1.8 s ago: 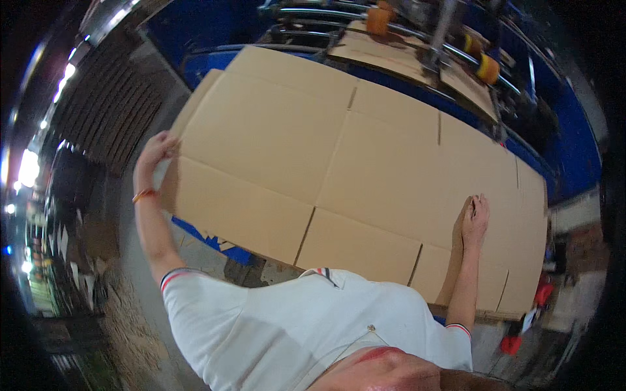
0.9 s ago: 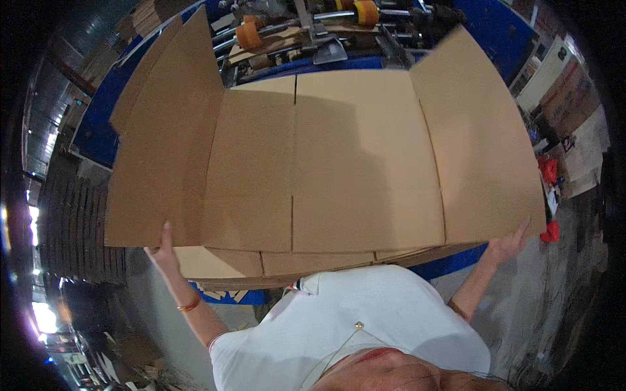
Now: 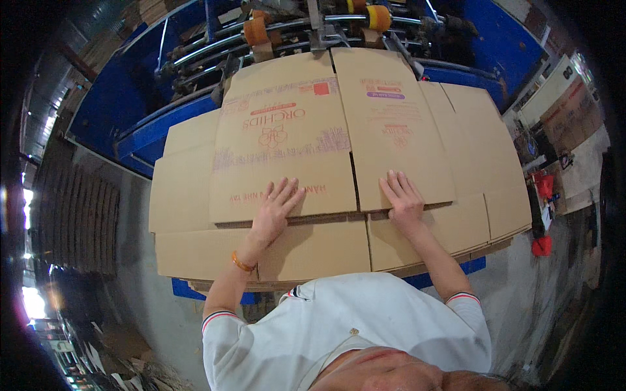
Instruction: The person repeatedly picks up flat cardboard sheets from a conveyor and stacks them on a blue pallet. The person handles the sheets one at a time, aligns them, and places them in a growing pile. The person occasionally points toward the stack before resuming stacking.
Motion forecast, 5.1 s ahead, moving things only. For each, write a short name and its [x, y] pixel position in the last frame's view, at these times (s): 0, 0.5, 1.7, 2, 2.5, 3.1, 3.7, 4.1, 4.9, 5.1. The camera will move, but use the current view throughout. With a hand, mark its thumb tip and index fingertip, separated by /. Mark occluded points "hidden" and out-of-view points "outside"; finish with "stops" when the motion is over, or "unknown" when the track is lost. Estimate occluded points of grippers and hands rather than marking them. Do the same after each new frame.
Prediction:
printed cardboard box sheet: [331, 132] [326, 117] [311, 63] [311, 63] [311, 63] [311, 63] hidden hidden hidden hidden
printed cardboard box sheet: [333, 239] [333, 239] [333, 239] [276, 215] [331, 172] [370, 229] [340, 205] [343, 199] [329, 115] [322, 92]
left hand: [282, 212]/[301, 188] [284, 178]/[298, 160] [264, 141]/[255, 122] [168, 216]/[168, 221] [152, 218]/[138, 224] [83, 244]/[90, 216] [170, 236]/[166, 231] [223, 239]/[216, 224] [282, 176]/[299, 156] [283, 152]/[290, 131]
right hand: [397, 201]/[384, 180] [391, 171]/[378, 152] [404, 114]/[419, 99] [406, 118]/[415, 103] [441, 231]/[261, 290] [403, 220]/[403, 209] [504, 259]/[502, 251] [462, 214]/[468, 196] [380, 164]/[371, 148] [384, 132]/[380, 115]

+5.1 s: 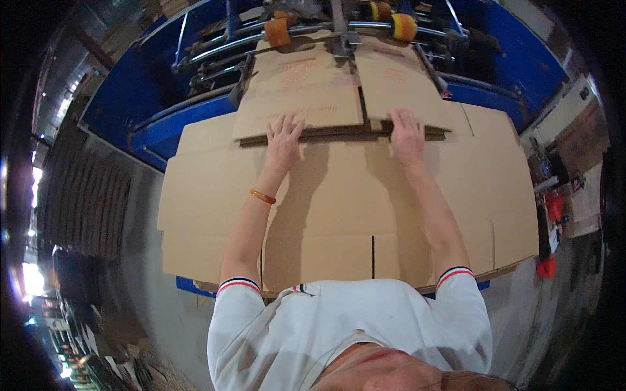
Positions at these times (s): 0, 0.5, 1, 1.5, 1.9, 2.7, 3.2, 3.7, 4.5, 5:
printed cardboard box sheet: [337, 80] [320, 54] [320, 54] [320, 54] [320, 54] hidden hidden hidden hidden hidden
printed cardboard box sheet: [342, 191] [294, 203] [275, 205] [321, 180] [333, 188] [332, 209] [339, 213] [320, 201] [321, 187] [359, 211]
left hand: [293, 140]/[301, 119] [167, 210]/[165, 216] [157, 205]/[149, 219] [162, 206]/[154, 215] [178, 239]/[168, 248] [176, 255]/[174, 245] [169, 230]/[159, 222] [286, 249]/[303, 226] [287, 259]/[307, 240] [265, 274]/[283, 259]
right hand: [398, 128]/[395, 110] [440, 196]/[443, 183] [441, 194]/[443, 184] [440, 199]/[442, 190] [487, 243]/[499, 242] [507, 251]/[509, 258] [494, 281]/[495, 274] [430, 235]/[435, 217] [402, 256]/[397, 240] [373, 283]/[375, 265]

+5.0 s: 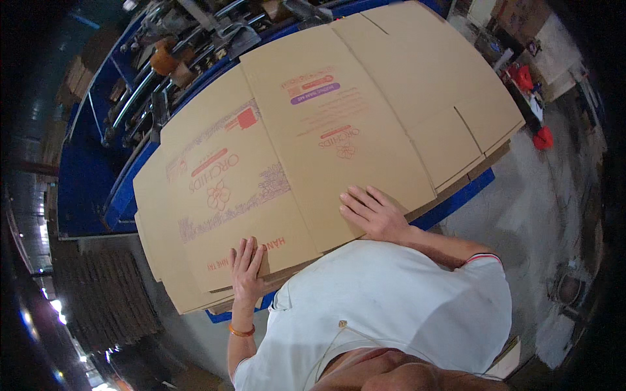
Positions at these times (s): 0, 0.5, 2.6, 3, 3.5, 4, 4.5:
printed cardboard box sheet: [289, 161] [285, 168] [302, 158] [303, 159] [288, 161] [239, 200] [227, 217]
left hand: [256, 268]/[261, 246] [251, 269]/[259, 244] [248, 111]/[260, 111] [258, 126]/[266, 125] [280, 139]/[281, 137] [168, 302]/[168, 314] [159, 318]/[155, 318]
right hand: [358, 226]/[347, 207] [356, 222]/[346, 208] [344, 108]/[362, 132] [347, 107]/[353, 123] [360, 99]/[366, 102] [405, 196]/[398, 165] [481, 129]/[487, 129]

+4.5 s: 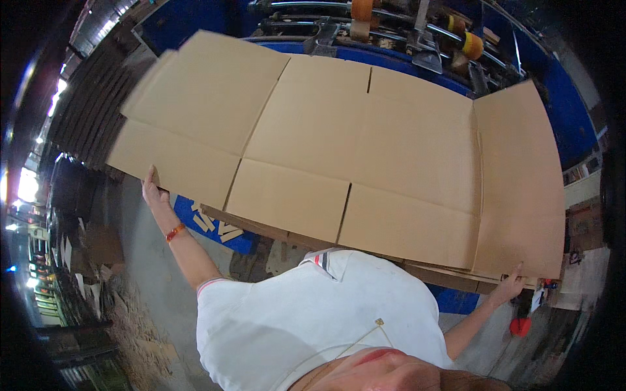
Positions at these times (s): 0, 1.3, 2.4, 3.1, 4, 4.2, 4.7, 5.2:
printed cardboard box sheet: [342, 152] [367, 124] [445, 89] [405, 113] [384, 123] [372, 141] [414, 152] [437, 141]
left hand: [153, 168]/[149, 165] [279, 65]/[278, 63] outside [292, 40]/[312, 51] [301, 128]/[289, 112] [329, 216]/[345, 188] [252, 145]/[252, 131] [306, 166]/[317, 137]
right hand: [520, 264]/[520, 269] [469, 131]/[453, 125] [482, 196]/[508, 177] [456, 244]/[495, 215] [467, 139]/[462, 131] [444, 146]/[451, 141] [504, 310]/[503, 321] [513, 227]/[521, 217]

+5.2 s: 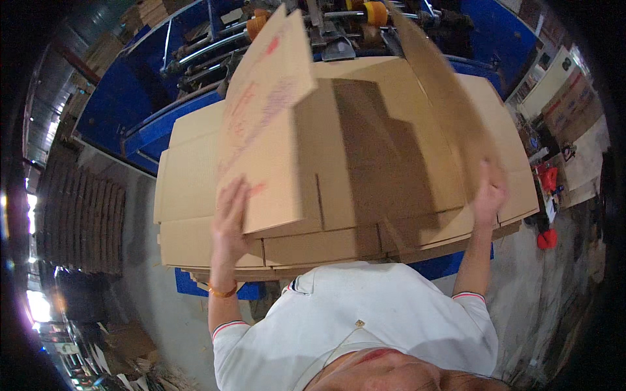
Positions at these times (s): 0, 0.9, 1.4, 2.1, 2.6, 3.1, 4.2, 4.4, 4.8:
printed cardboard box sheet: [342, 147] [324, 89] [301, 50] [301, 50] [301, 50] hidden hidden hidden hidden
printed cardboard box sheet: [337, 242] [337, 242] [337, 242] [283, 171] [318, 164] [335, 152] [324, 105] [313, 105] [307, 99]
left hand: [252, 215]/[247, 187] [281, 148]/[295, 128] [228, 162]/[222, 150] [132, 220]/[133, 221] [157, 262]/[141, 249] [184, 219]/[172, 212] [285, 167]/[303, 147] [285, 161]/[301, 142] [291, 135]/[299, 120]
right hand: [483, 172]/[488, 158] [384, 133]/[369, 116] [414, 105]/[417, 95] [432, 136]/[434, 127] [517, 216]/[513, 217] [487, 204]/[495, 198] [391, 153]/[380, 136] [387, 145]/[373, 131] [378, 121]/[372, 104]

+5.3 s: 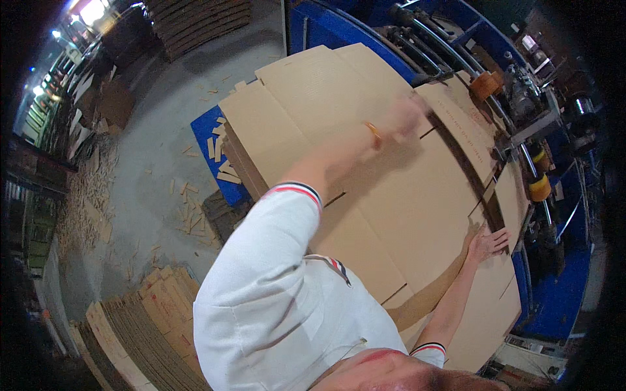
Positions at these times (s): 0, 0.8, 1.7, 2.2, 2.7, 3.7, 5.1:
printed cardboard box sheet: [386, 195] [392, 196] [427, 225] [433, 213] [459, 185] [491, 148] hidden
printed cardboard box sheet: hidden hidden [322, 251] [322, 251] [322, 251] [408, 212] [429, 219]
left hand: [410, 109]/[413, 98] [273, 35]/[270, 35] [292, 105]/[293, 91] [339, 206]/[372, 209] [388, 169]/[417, 175] [264, 58]/[250, 57] [328, 174]/[350, 162]
right hand: [485, 221]/[507, 227] [469, 255]/[485, 250] [425, 389]/outside [402, 299]/[417, 286] [441, 263]/[453, 245] [457, 288]/[463, 285] [432, 338]/[450, 334]

